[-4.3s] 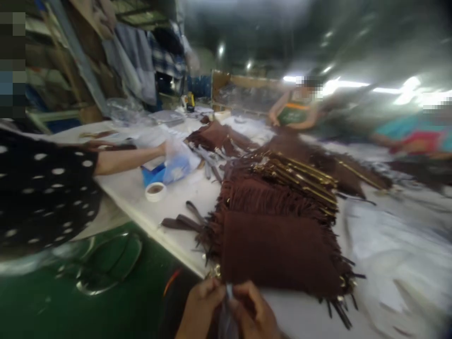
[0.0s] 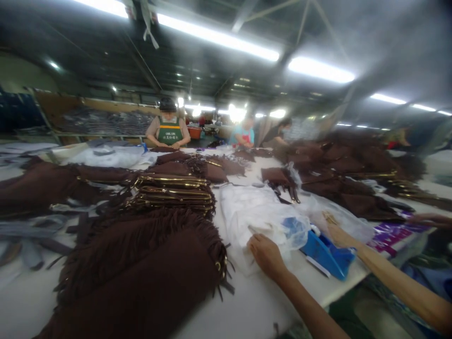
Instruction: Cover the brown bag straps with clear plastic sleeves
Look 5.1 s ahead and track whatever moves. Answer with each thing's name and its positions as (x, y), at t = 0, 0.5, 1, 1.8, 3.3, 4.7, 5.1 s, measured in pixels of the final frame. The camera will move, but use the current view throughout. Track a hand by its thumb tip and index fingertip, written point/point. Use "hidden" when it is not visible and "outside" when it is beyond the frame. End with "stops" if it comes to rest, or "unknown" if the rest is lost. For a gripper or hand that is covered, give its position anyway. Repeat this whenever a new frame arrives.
long clear plastic sleeve: hidden (259, 252) outside hidden hidden hidden hidden
right hand: (252, 244)/(251, 250) (264, 246)/(265, 255) outside outside unknown

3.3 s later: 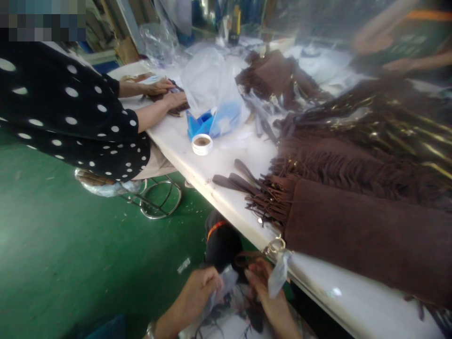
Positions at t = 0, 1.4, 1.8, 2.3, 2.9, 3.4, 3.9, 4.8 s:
long clear plastic sleeve: (222, 288) (215, 281) (214, 284) (217, 284) (216, 288) (220, 291) (220, 290) (215, 283)
left hand: (221, 279)/(220, 294) (214, 271)/(216, 285) (213, 276)/(217, 283) (212, 282)/(218, 285) (218, 278)/(221, 288) (222, 284)/(220, 297) (221, 285)/(222, 300) (215, 276)/(212, 291)

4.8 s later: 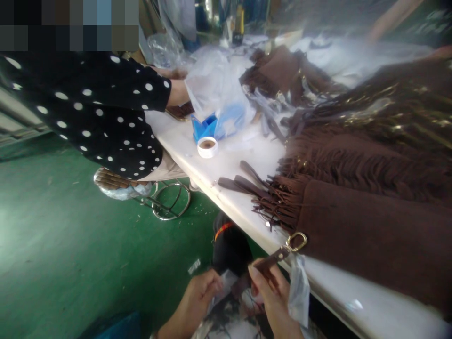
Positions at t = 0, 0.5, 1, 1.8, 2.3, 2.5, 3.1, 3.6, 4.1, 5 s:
brown wrist strap with gold clasp: (261, 268) (257, 269) (267, 270) (268, 269) (257, 269) (253, 269) (252, 270) (256, 269) (255, 266) (284, 273)
long clear plastic sleeve: (223, 287) (224, 281) (229, 284) (225, 285) (217, 286) (217, 287) (222, 292) (236, 291) (238, 286) (282, 276)
left hand: (223, 280)/(220, 295) (221, 274)/(220, 289) (226, 279)/(228, 289) (219, 277)/(219, 289) (211, 280)/(213, 291) (211, 282)/(213, 294) (220, 285)/(223, 298) (238, 287)/(241, 291) (244, 278)/(242, 283) (299, 243)/(299, 252)
right hand: (252, 266)/(252, 267) (254, 279)/(254, 278) (241, 291)/(237, 276) (261, 274)/(267, 264) unknown

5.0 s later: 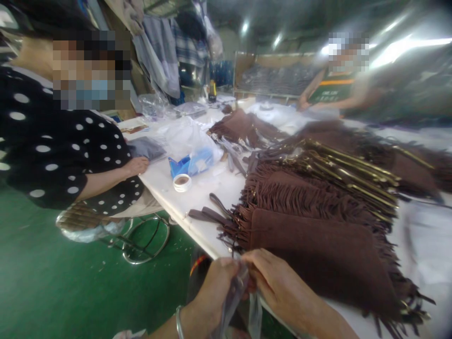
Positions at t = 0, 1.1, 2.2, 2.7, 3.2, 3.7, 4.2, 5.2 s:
brown wrist strap with gold clasp: (235, 290) (227, 314) hidden hidden (228, 325) (225, 308) (232, 308) (241, 313)
long clear plastic sleeve: (234, 294) (225, 318) hidden hidden (228, 325) (224, 310) (232, 310) (240, 314)
left hand: (246, 261)/(250, 270) (243, 275)/(242, 277) unknown
right hand: (257, 273)/(242, 266) (256, 270)/(245, 267) (379, 325)/(370, 318) unknown

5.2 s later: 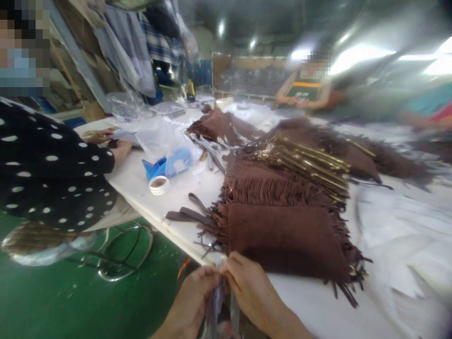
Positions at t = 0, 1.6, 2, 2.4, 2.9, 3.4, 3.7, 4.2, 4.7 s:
brown wrist strap with gold clasp: (213, 306) hidden hidden (197, 313) (204, 306) (210, 300) (210, 305) (212, 298) (207, 304)
long clear plastic sleeve: (213, 308) hidden hidden (197, 313) (206, 291) (211, 291) (211, 300) (212, 294) (208, 299)

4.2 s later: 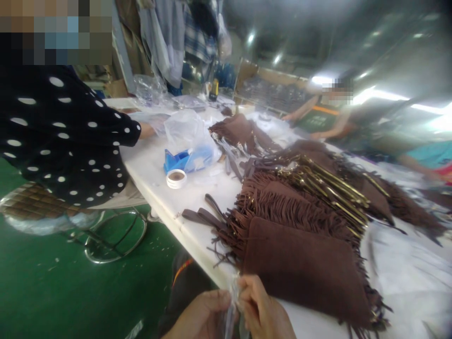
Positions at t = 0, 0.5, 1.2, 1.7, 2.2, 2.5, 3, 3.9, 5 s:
brown wrist strap with gold clasp: (231, 315) (226, 322) (223, 326) (221, 332) (221, 335) (222, 336) outside outside outside
long clear plastic sleeve: (232, 311) (228, 316) (224, 323) (224, 327) (224, 328) (225, 330) (232, 317) outside outside
left hand: (234, 295)/(236, 303) (231, 299)/(235, 305) (232, 307)/(238, 317) (238, 316)/(232, 320) (232, 312)/(229, 317) (233, 309)/(228, 317) (226, 315)/(229, 322) (232, 316)/(237, 321) (241, 317)/(240, 323)

